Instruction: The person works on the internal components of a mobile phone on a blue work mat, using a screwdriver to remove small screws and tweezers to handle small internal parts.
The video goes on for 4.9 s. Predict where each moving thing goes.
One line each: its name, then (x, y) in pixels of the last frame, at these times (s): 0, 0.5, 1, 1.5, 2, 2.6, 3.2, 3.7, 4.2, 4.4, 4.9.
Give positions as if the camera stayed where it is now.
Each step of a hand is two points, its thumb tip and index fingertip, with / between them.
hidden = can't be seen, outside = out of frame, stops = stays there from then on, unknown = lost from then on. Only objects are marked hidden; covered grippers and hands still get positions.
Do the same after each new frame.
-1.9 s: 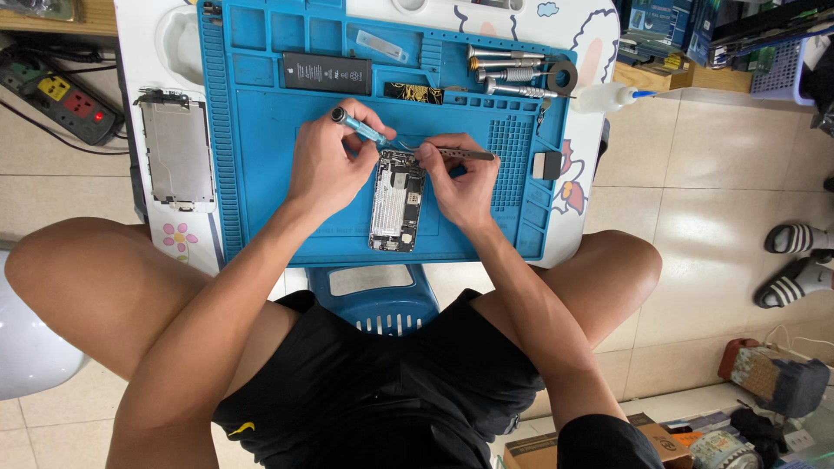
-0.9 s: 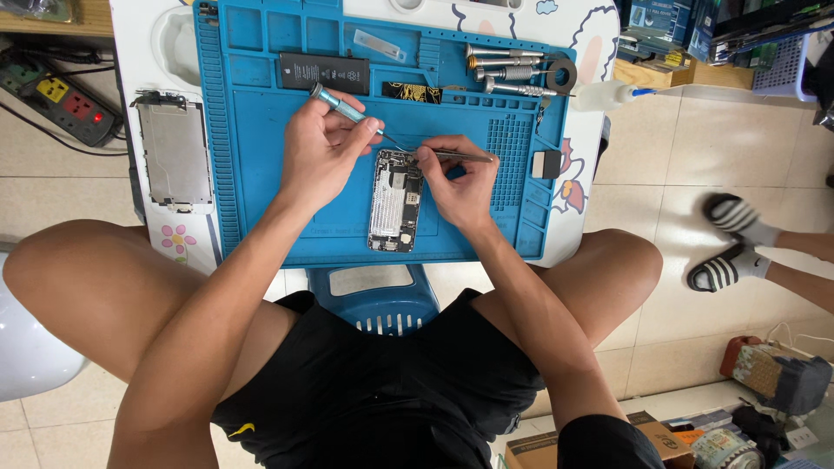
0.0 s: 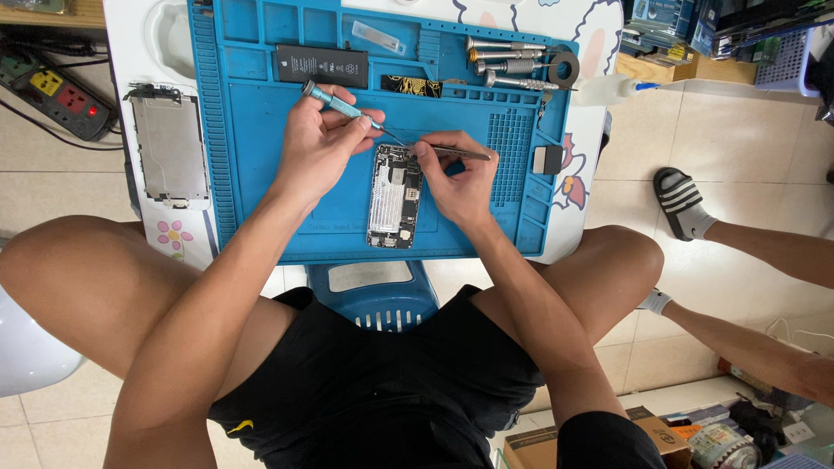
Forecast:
light blue precision screwdriver: (349, 111) (346, 112) (345, 112) (348, 112) (358, 115) (365, 121) (365, 122) (364, 122) (365, 123) (371, 129) (377, 137)
left hand: (369, 121)/(359, 103) (367, 120)/(354, 106) (369, 118)/(356, 106) (367, 120)/(357, 109) (377, 125)/(371, 116) (383, 132)/(382, 120) (384, 133)/(385, 121) (380, 131)/(381, 121) (381, 131)/(383, 124) (386, 138)/(389, 127) (389, 141)/(396, 132)

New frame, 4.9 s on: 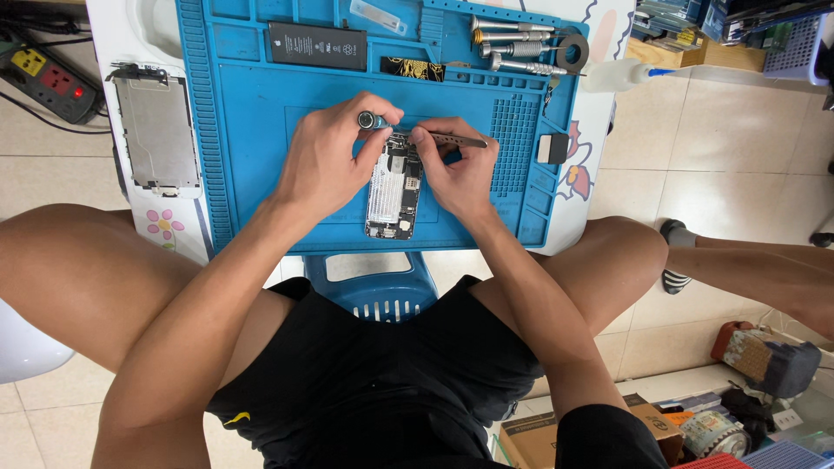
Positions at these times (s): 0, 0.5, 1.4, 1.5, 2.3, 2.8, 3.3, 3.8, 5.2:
curved metal tweezers: (447, 137) (447, 137) (445, 137) (445, 137) (578, 112) (569, 112) (562, 107) (568, 106) (456, 125)
left hand: (390, 126)/(398, 117) (388, 129)/(398, 123) (391, 129)/(398, 123) (391, 125)/(399, 118) (380, 123)/(390, 110) (378, 119)/(390, 107) (378, 123)/(387, 111) (379, 124)/(389, 111) (378, 112)/(384, 95)
right hand: (420, 125)/(415, 130) (420, 124)/(415, 130) (419, 124)/(414, 129) (419, 124)/(414, 129) (550, 101)/(548, 103) (546, 101)/(543, 101) (541, 99)/(541, 98) (547, 97)/(547, 96) (465, 132)/(450, 116)

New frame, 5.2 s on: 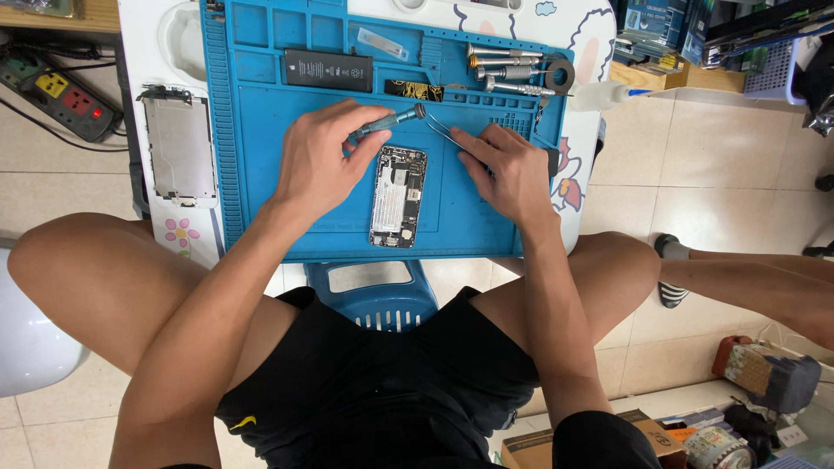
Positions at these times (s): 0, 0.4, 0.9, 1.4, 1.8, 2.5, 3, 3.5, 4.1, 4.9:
curved metal tweezers: (456, 142) (460, 143) (452, 152) (465, 152) (462, 154) (416, 193) (401, 189) stops
left hand: (385, 129)/(390, 114) (388, 129)/(385, 112) (352, 137)/(371, 109) (378, 155)/(379, 150) (377, 168)/(379, 149) (381, 170)/(379, 151) (383, 167)/(378, 149) stops
right hand: (464, 148)/(450, 133) (455, 141)/(455, 136) (449, 148)/(446, 144) (455, 150)/(456, 148) (446, 138)/(440, 138) (407, 176)/(401, 174) (406, 179)/(397, 172) (399, 183)/(398, 173) stops

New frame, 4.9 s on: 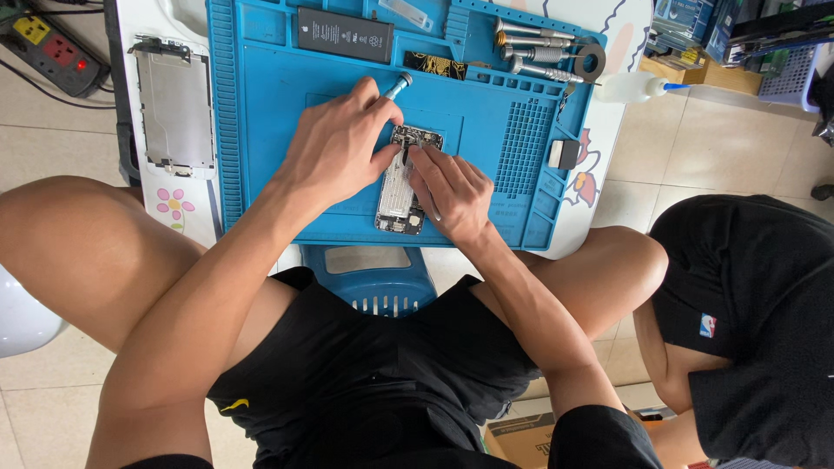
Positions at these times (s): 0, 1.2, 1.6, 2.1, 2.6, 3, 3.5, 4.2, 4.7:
light blue precision screwdriver: (392, 92) (438, 142) (510, 106) (482, 116) (494, 115) (493, 118) (483, 127) (467, 136) (456, 138)
curved metal tweezers: (417, 176) (472, 137) stops
opened phone body: (408, 180) (408, 180) (408, 180) (415, 185) (414, 185) (393, 176) (375, 165) (377, 154) (377, 154)
left hand: (398, 148)/(392, 121) (431, 153)/(429, 137) (389, 198)/(393, 109) (395, 194)/(397, 123) (402, 155)/(392, 160) (376, 140)/(372, 146) (390, 203)/(385, 134) (386, 185)/(398, 132) (385, 185)/(396, 134)
right hand: (413, 167)/(412, 153) (445, 154)/(442, 136) (528, 109)/(518, 97) (490, 117)/(511, 81) (507, 116)/(529, 86) (504, 119)/(526, 87) (492, 129)/(520, 96) (467, 143)/(499, 118) (456, 143)/(484, 121)

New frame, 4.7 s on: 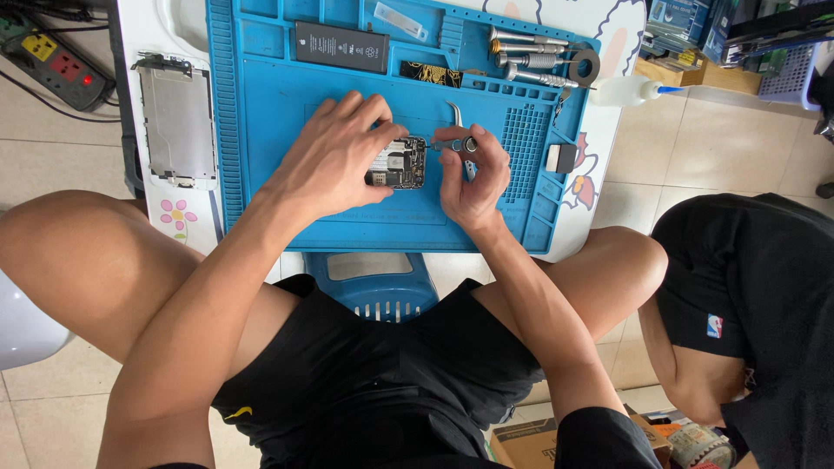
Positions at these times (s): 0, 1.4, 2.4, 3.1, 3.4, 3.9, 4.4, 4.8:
right hand: (451, 149)/(477, 127) (427, 144)/(446, 135) (436, 144)/(450, 137) (437, 144)/(449, 138) (441, 141)/(447, 135) (444, 143)/(454, 132) (443, 146)/(460, 130) (436, 145)/(452, 124)

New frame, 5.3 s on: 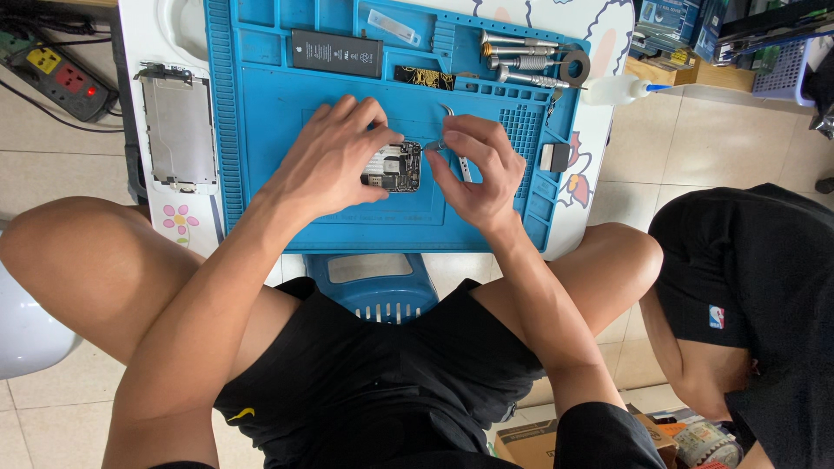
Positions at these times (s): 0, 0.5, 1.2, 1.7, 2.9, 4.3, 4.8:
light blue precision screwdriver: (437, 145) (434, 145) (436, 143) (436, 142) (440, 137) (411, 109) (392, 98)
left hand: (380, 195)/(387, 148) (379, 195)/(386, 148) (379, 196)/(386, 148) (381, 194)/(387, 147) (380, 195)/(388, 148) (427, 142)/(427, 138) (417, 118)/(416, 103)
right hand: (434, 144)/(445, 132) (429, 147)/(434, 136) (435, 142)/(441, 131) (430, 142)/(439, 132) (438, 147)/(460, 114) (458, 135)/(450, 125) (420, 152)/(422, 144)

